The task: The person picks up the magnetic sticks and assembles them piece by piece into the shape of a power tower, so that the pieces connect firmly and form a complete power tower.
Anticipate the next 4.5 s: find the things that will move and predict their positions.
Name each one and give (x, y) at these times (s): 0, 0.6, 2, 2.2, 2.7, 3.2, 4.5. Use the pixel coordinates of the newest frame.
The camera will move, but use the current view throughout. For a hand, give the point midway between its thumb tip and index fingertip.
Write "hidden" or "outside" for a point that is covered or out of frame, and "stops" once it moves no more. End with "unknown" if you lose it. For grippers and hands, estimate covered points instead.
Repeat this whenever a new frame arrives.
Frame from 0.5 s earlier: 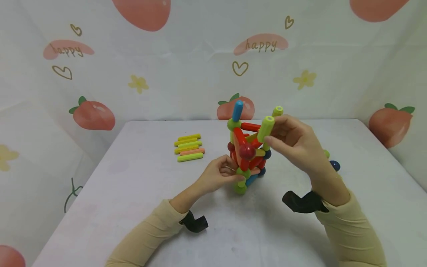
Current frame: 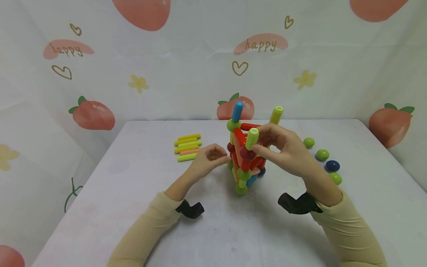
short light green stick: (252, 139) (253, 140) (260, 143) stops
green magnetic ball: (309, 142) (309, 142) (288, 128) (285, 106) (275, 99) stops
green magnetic ball: (322, 154) (322, 154) (322, 154) (322, 154) (322, 154) (322, 154) (270, 123)
left hand: (227, 158) (230, 147) (223, 156) stops
right hand: (252, 144) (254, 146) (287, 123) (286, 102) (283, 93) (318, 128) (271, 118)

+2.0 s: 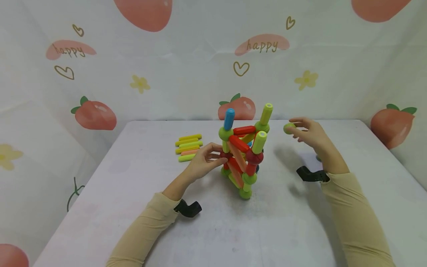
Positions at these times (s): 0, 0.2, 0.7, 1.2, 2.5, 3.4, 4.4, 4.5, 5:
magnetic stick tower: (243, 157) (245, 157) (245, 158) (245, 158) (245, 157) (245, 156) (251, 156) (252, 156) (257, 156)
short light green stick: (266, 114) (266, 114) (266, 114) (266, 114) (266, 114) (266, 114) (278, 118) (281, 122) (288, 127)
green magnetic ball: (290, 128) (287, 106) (276, 100) (276, 100) (276, 100) (276, 100) (284, 103) (287, 105) (296, 110)
green magnetic ball: (319, 157) (319, 157) (319, 157) (319, 157) (272, 123) (268, 126) (266, 127) (264, 127) (261, 127)
dark blue magnetic ball: (334, 166) (334, 166) (334, 166) (334, 166) (334, 166) (334, 166) (300, 96) (291, 91) (263, 93)
left hand: (224, 156) (226, 155) (227, 155) (227, 156) (227, 155) (227, 155) (231, 151) (234, 149) (240, 148)
right hand: (288, 123) (288, 103) (285, 94) (320, 128) (272, 119) (330, 151) (301, 93) (293, 88) (266, 89)

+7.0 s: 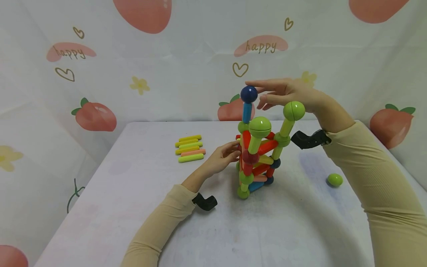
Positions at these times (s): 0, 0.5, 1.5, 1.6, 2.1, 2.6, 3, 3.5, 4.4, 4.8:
long light green stick: (191, 158) (191, 158) (193, 157) (193, 157) (203, 148) (233, 126) (243, 129) (247, 127) stops
left hand: (239, 148) (238, 149) (204, 152) (197, 156) (205, 147) (229, 121) (238, 123) (236, 116) (241, 115) (222, 125)
right hand: (253, 90) (279, 107) (280, 133) stops

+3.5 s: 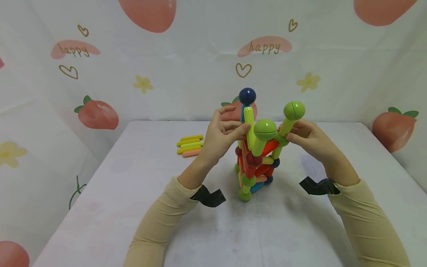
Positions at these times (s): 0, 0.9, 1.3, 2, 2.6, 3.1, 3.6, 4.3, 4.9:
magnetic stick tower: (259, 154) (258, 154) (258, 154) (256, 153) (235, 156) (233, 157) (233, 156) (234, 156) (237, 154)
short light green stick: (286, 127) (286, 127) (286, 127) (284, 126) (259, 120) (254, 118) (254, 118) (254, 118) (259, 117)
short light green stick: (259, 148) (259, 148) (259, 148) (257, 148) (248, 153) stops
green magnetic ball: (294, 111) (294, 111) (294, 111) (292, 110) (263, 106) (256, 103) (256, 103) (256, 103) (260, 100)
green magnetic ball: (266, 130) (266, 130) (266, 130) (264, 130) (253, 135) stops
dark blue magnetic ball: (248, 96) (248, 96) (248, 96) (247, 99) (218, 108) (214, 109) (214, 109) (214, 109) (219, 106)
long light green stick: (250, 128) (252, 128) (251, 128) (249, 128) (230, 136) stops
long pink stick: (191, 154) (191, 154) (195, 154) (198, 154) (210, 123) (229, 109) (235, 115) (236, 117) (241, 116)
left hand: (240, 116) (244, 115) (225, 125) (194, 156) (211, 120) (220, 116) (226, 117) (222, 120) (213, 137)
right hand: (282, 133) (282, 134) (282, 133) (279, 134) (254, 132) (251, 131) (251, 128) (249, 127) (255, 128)

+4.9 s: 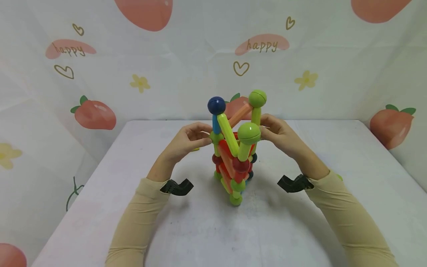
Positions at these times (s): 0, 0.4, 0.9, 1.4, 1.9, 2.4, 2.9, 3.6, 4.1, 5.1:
magnetic stick tower: (235, 154) (242, 147) (240, 144) (240, 144) (241, 144) (240, 144) (240, 144) (245, 144) (243, 143) (239, 143)
short light green stick: (256, 116) (266, 121) (263, 123) stops
short light green stick: (244, 152) (230, 141) (224, 132) stops
green magnetic ball: (258, 99) (271, 101) (266, 106) stops
green magnetic ball: (249, 133) (232, 123) (225, 114) stops
dark blue magnetic ball: (216, 105) (230, 93) (234, 88) stops
long light green stick: (228, 134) (230, 109) (232, 104) stops
long pink stick: (239, 115) (251, 112) (247, 115) stops
long yellow stick: (196, 149) (193, 149) (190, 149) (189, 149) (187, 148) (197, 112) (211, 102) (244, 134) (244, 127) (241, 127)
left hand: (210, 137) (220, 124) (219, 125) (187, 144) (181, 151) (196, 123) (214, 115) (248, 141) (249, 136) (226, 141)
right hand: (253, 127) (262, 130) (262, 132) (261, 132) (261, 132) (261, 132) (260, 132) (261, 132) (258, 134) (257, 135)

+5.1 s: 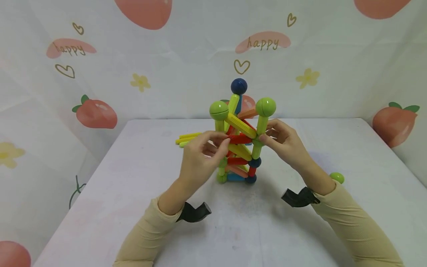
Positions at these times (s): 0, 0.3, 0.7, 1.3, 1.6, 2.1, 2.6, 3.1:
magnetic stick tower: (240, 142) (239, 142) (236, 141) (227, 142) (227, 144) (224, 145) (215, 142) (199, 137)
short light green stick: (262, 125) (262, 125) (258, 128) (245, 134) (238, 138) (223, 140) (211, 138) (190, 130)
short light green stick: (220, 126) (220, 126) (215, 126) (207, 120) (206, 119) (201, 116) (192, 115) hidden
green magnetic ball: (266, 107) (266, 107) (262, 109) (247, 115) (239, 120) (223, 122) (209, 120) (185, 112)
green magnetic ball: (219, 111) (219, 111) (214, 109) (204, 103) (203, 100) (199, 97) (189, 95) (169, 91)
dark blue magnetic ball: (239, 86) (239, 86) (239, 87) (242, 88) (246, 91) (244, 96) (233, 95) (211, 90)
long light green stick: (232, 107) (232, 107) (230, 107) (228, 107) (229, 109) (229, 108) (219, 108) (198, 103)
long pink stick: (247, 114) (247, 114) (245, 115) (241, 120) (239, 123) (237, 126) (225, 124) (203, 118)
long yellow stick: (242, 125) (242, 125) (237, 126) (224, 126) (220, 127) (210, 124) (198, 119) (176, 110)
left hand: (226, 140) (216, 137) (217, 139) (208, 133) (208, 130) (203, 128) (193, 124) (177, 119)
right hand: (258, 134) (258, 134) (255, 137) (246, 147) (241, 152) (254, 129) (248, 139) (248, 143)

